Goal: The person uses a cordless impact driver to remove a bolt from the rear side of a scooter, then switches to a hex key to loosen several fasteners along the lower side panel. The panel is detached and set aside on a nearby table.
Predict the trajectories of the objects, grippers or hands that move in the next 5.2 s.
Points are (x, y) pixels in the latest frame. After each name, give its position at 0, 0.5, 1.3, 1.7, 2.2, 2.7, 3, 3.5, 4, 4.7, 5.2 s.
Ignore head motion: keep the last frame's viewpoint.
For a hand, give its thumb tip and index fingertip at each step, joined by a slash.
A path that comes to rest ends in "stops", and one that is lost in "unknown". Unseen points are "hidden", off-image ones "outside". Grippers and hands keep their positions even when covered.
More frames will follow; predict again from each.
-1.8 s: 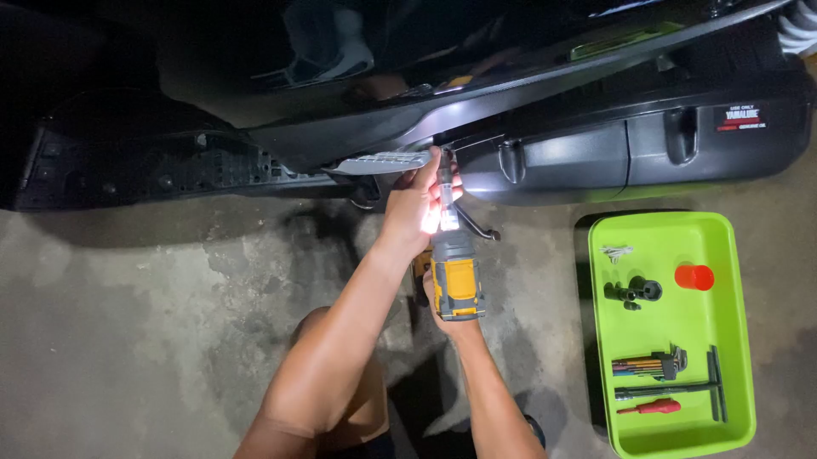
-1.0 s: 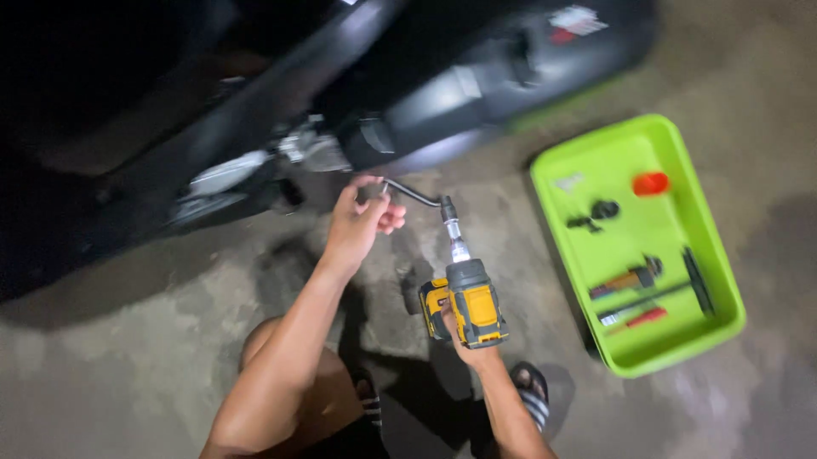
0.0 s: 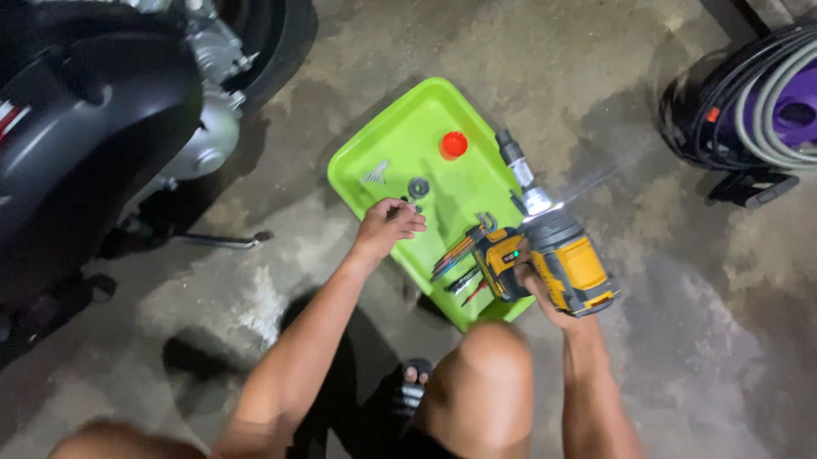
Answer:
yellow cordless impact driver: (563, 259) (579, 306) (574, 299) (451, 208) (337, 205) (294, 196) (289, 193) (284, 188) (290, 184) (279, 184) (273, 182)
small red plastic cup: (453, 144) (453, 144) (439, 137) (327, 240) (327, 280) stops
left hand: (411, 205)/(413, 207) (457, 159)/(448, 156) (440, 156)/(434, 121) (333, 252)/(315, 220) (330, 296)/(314, 264) (224, 198)/(244, 180) (227, 158)/(247, 139) (224, 144)/(243, 134) (226, 143)/(242, 131) (229, 143)/(241, 129) (221, 128)/(233, 110)
right hand: (521, 272)/(524, 252) (542, 306)/(551, 289) (532, 302)/(539, 284) (408, 232)/(410, 214) (318, 240)/(307, 217) (287, 224)/(289, 208) (289, 214)/(288, 192) (288, 206)/(284, 182) (280, 209)/(282, 188) (273, 211)/(269, 190) (278, 211)/(279, 194)

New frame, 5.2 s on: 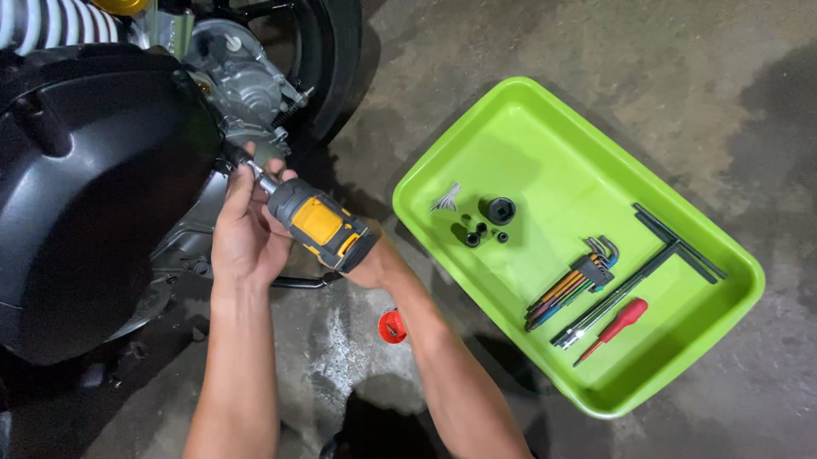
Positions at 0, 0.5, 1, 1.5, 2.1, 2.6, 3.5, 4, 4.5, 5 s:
yellow cordless impact driver: (319, 223) (309, 218) (319, 213) (359, 198) (367, 191) (370, 204) (478, 221) (484, 238) (504, 198) (606, 179)
left hand: (240, 168)/(256, 147) (234, 167)/(248, 146) (232, 172)/(251, 144) (249, 159)/(260, 147) (255, 155)/(266, 136) (245, 156)/(259, 136) (347, 287)/(349, 275) (396, 334)/(390, 324) (407, 352)/(385, 314) (403, 349)/(388, 315)
right hand: (325, 256)/(326, 235) (318, 244)/(321, 222) (309, 254)/(309, 237) (329, 242)/(320, 218) (323, 244)/(317, 233) (329, 255)/(318, 233) (409, 284)/(399, 256) (414, 313)/(401, 285) (457, 297)/(447, 265) (575, 204)/(571, 199)

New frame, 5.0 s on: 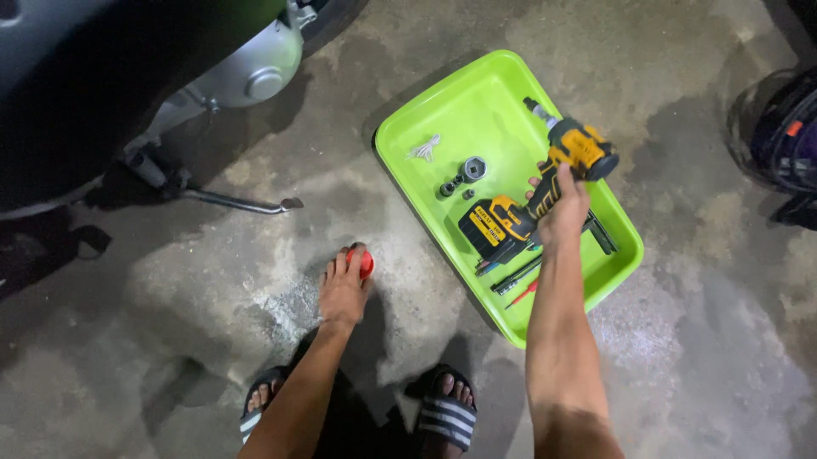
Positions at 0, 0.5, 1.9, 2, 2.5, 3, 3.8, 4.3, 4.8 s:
yellow cordless impact driver: (568, 156) (534, 181) (538, 176) stops
small red plastic cup: (361, 263) (362, 259) (403, 165) (420, 154) (432, 175) (457, 152) stops
green plastic tray: (508, 194) (508, 194) (508, 194) (508, 194) (508, 194) (507, 196) (520, 177) (535, 165) (542, 170)
multicolored hex key set: (500, 259) (500, 259) (500, 259) (500, 259) (500, 259) (500, 259) (500, 259) (500, 259) (561, 198)
left hand: (369, 282)/(360, 247) (366, 285)/(364, 244) (413, 182)/(403, 144) (426, 174)/(424, 134) (426, 197)/(433, 157) (409, 234)/(406, 235) (452, 210)/(449, 209) (469, 197)/(465, 199) (369, 306)/(373, 301)
right hand: (564, 162)/(557, 160) (542, 186)/(521, 177) (543, 176)/(541, 189) (558, 165)/(555, 173) (548, 154)/(545, 155) (564, 147)/(574, 141) (593, 284)/(587, 289) (611, 268)/(618, 275) (533, 206)/(568, 221)

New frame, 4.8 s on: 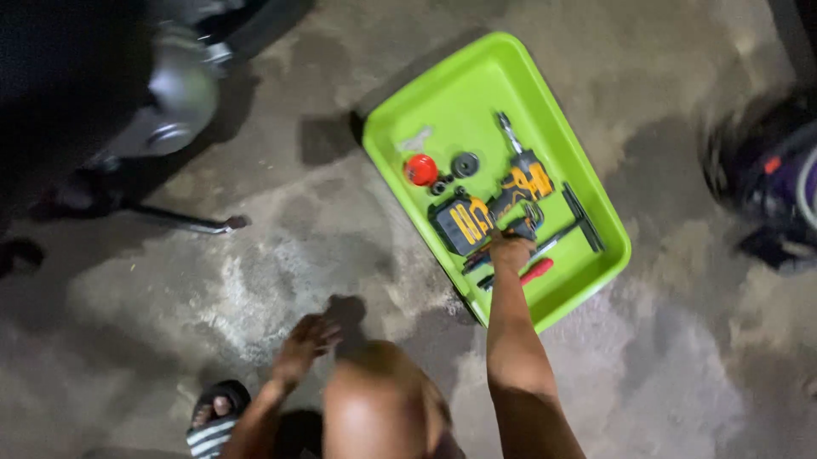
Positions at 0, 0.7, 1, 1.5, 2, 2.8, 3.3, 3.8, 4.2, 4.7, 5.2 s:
multicolored hex key set: (514, 233) (347, 273) (200, 354) (134, 452) outside outside (283, 375) (387, 299) (415, 284) outside outside
yellow hex key: hidden hidden hidden hidden hidden (248, 354) (374, 341) hidden hidden hidden outside
left hand: (316, 327)/(323, 318) (348, 293)/(345, 252) (229, 334)/(234, 301) (201, 397)/(194, 360) (191, 435)/(192, 393) (244, 417)/(256, 385) (297, 341)/(307, 326) (393, 302)/(393, 289) (368, 317)/(373, 312) (140, 404)/(139, 378) outside
right hand: (494, 225)/(528, 243) (356, 293)/(378, 243) (240, 329)/(216, 306) (115, 434)/(142, 413) (150, 451)/(160, 426) (251, 332)/(268, 324) (394, 317)/(396, 318) (397, 330)/(416, 310) (425, 312)/(445, 295) (153, 373)/(162, 346) outside

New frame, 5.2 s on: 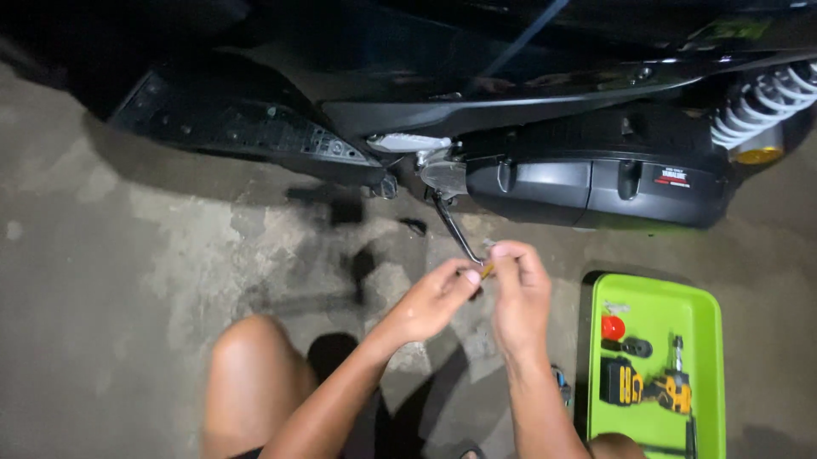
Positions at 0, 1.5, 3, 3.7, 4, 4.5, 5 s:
yellow hex key: (486, 270) (575, 117) (589, 142) (670, 161) (523, 248) (622, 201) (616, 168)
left hand: (474, 279)/(479, 271) (519, 110)/(513, 115) (559, 154)/(568, 164) (598, 202)/(636, 217) (496, 215)/(522, 206) (653, 137)/(670, 166) (643, 104)/(663, 128)
right hand: (500, 252)/(494, 250) (651, 92)/(623, 101) (635, 88)/(606, 107) (734, 170)/(711, 161) (570, 280)/(549, 263) (625, 264)/(584, 274) (621, 221)/(586, 238)

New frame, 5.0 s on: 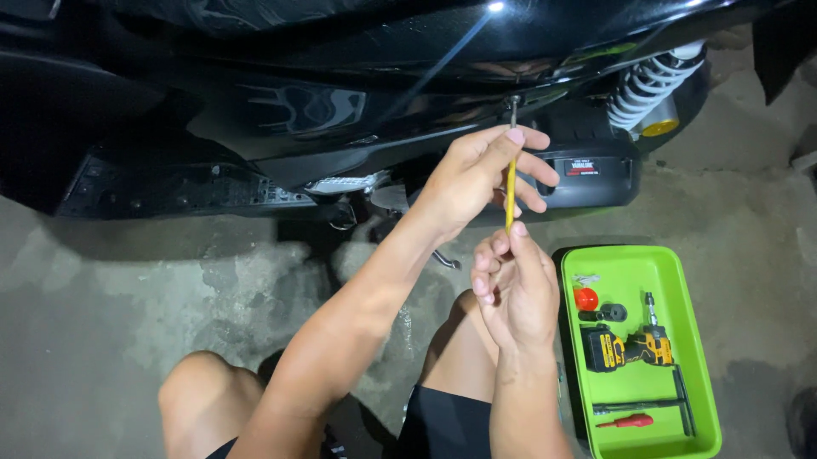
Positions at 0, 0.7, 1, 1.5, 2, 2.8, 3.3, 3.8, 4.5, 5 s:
yellow hex key: (511, 185) (512, 186) (515, 178) (520, 187) (514, 190) (512, 207) (353, 300) (211, 252) (189, 247) (174, 202)
left hand: (515, 130)/(543, 142) (514, 128)/(536, 149) (520, 125)/(535, 148) (524, 126)/(538, 152) (519, 125)/(535, 159) (510, 118)/(538, 127) (205, 226)/(221, 217) (109, 207)/(100, 201) (156, 183)/(149, 178) (138, 175)/(156, 179)
right hand: (527, 230)/(502, 249) (538, 209)/(482, 206) (523, 189)/(502, 203) (523, 174)/(513, 198) (519, 169)/(499, 185) (524, 194)/(505, 214) (347, 284)/(334, 290) (214, 250)/(207, 253) (196, 242)/(190, 242) (181, 203)/(183, 197)

